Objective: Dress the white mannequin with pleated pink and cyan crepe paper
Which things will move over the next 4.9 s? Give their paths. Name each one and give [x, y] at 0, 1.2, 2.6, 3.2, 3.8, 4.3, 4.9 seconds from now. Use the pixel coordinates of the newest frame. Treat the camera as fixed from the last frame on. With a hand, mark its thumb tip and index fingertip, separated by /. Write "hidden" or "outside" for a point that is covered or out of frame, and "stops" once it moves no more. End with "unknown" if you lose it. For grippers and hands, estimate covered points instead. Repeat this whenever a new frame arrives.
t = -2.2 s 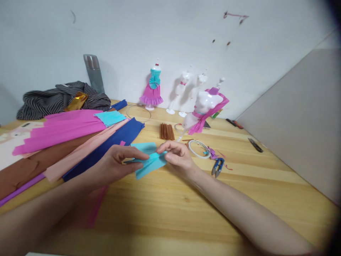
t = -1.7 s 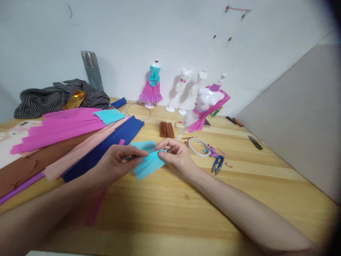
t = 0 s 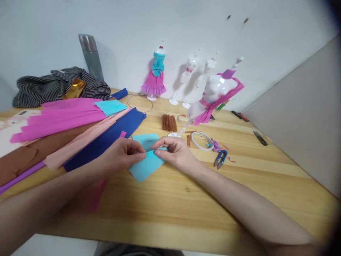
cyan crepe paper sheet: [147, 157] [147, 156] [148, 150] [149, 148] [149, 148] [149, 150] [149, 152]
left hand: [148, 158]/[144, 161] [147, 154]/[148, 148] [145, 149]/[144, 144] [145, 144]/[144, 139] [144, 142]/[144, 142] [147, 149]/[145, 144] [147, 151]/[147, 149]
right hand: [153, 154]/[153, 150] [155, 150]/[155, 147] [157, 147]/[156, 141] [157, 144]/[156, 140] [158, 143]/[158, 142] [157, 146]/[156, 145] [155, 147]/[155, 147]

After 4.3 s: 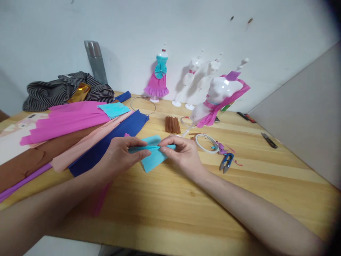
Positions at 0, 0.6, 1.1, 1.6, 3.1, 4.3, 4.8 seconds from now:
right hand: [160, 148]/[160, 148] [159, 150]/[159, 149] [160, 150]/[159, 150] [160, 149]/[162, 150] [162, 148]/[162, 142] [161, 149]/[161, 154] [161, 149]/[161, 153]

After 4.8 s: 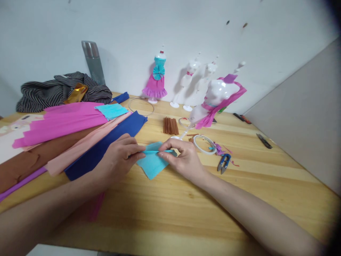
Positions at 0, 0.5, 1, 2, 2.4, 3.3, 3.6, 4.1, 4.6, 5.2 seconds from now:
cyan crepe paper sheet: [153, 159] [154, 158] [151, 163] [153, 159] [152, 157] [156, 152] [152, 133] [155, 143] [154, 145] [154, 148]
left hand: [145, 151]/[147, 152] [141, 150]/[140, 157] [147, 157]/[144, 166] [143, 148]/[141, 149] [130, 131]/[130, 132] [152, 136]/[151, 141] [154, 106]/[150, 111] [143, 163]/[141, 170] [140, 166]/[141, 169] [137, 166]/[137, 172]
right hand: [159, 151]/[160, 155] [168, 141]/[170, 144] [151, 163]/[148, 157] [161, 150]/[159, 154] [159, 148]/[160, 152] [157, 138]/[156, 139] [156, 114]/[155, 116] [151, 163]/[151, 167] [155, 165]/[154, 169] [159, 164]/[160, 169]

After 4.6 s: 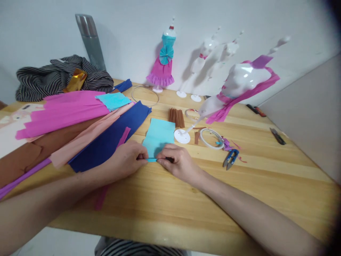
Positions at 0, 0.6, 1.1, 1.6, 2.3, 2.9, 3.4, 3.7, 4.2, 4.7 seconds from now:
cyan crepe paper sheet: [158, 139] [158, 142] [156, 143] [156, 144] [157, 143] [157, 143] stops
left hand: [143, 160]/[144, 163] [140, 160]/[140, 166] [139, 161]/[140, 165] [140, 164]/[139, 168] [139, 163]/[140, 163] [141, 156]/[140, 164] [140, 159]/[139, 165] [138, 161]/[139, 166] [139, 161]/[141, 161] [137, 160]/[140, 162]
right hand: [159, 159]/[157, 163] [163, 158]/[164, 163] [163, 159]/[163, 164] [162, 159]/[162, 162] [163, 159]/[162, 163] [160, 161]/[162, 166] [160, 161]/[163, 166] [161, 162]/[163, 166] [163, 162]/[163, 164] [163, 160]/[161, 163]

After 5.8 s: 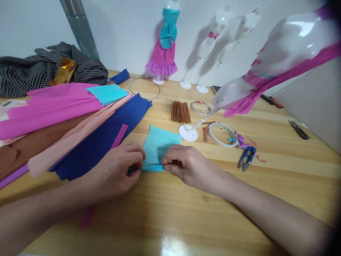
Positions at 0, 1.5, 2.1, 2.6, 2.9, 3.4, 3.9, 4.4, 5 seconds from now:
left hand: [136, 166]/[138, 174] [137, 164]/[140, 172] [134, 172]/[137, 171] [136, 182]/[142, 163] [142, 171]/[139, 171] [139, 163]/[138, 169] [139, 164]/[144, 163] [139, 164]/[142, 166] [138, 164]/[142, 165]

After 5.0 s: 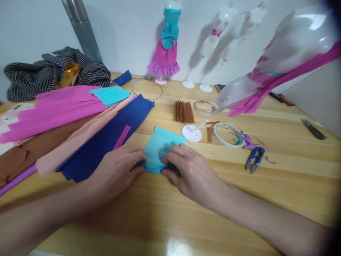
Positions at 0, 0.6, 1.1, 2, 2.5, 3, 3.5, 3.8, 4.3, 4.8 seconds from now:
cyan crepe paper sheet: [161, 150] [160, 151] [161, 153] [160, 155] [160, 155] [160, 156] [159, 158] stops
left hand: [141, 165]/[145, 165] [139, 166]/[140, 170] [143, 168]/[140, 179] [142, 166]/[148, 172] [142, 166]/[148, 166] [142, 166]/[146, 173] [141, 167]/[141, 177] [142, 168]/[149, 168] [142, 167]/[144, 173] [143, 166]/[143, 174]
right hand: [165, 167]/[166, 167] [164, 168]/[167, 171] [165, 171]/[169, 175] [174, 170]/[173, 175] [171, 169]/[171, 172] [172, 169]/[171, 174] [174, 170]/[172, 176] stops

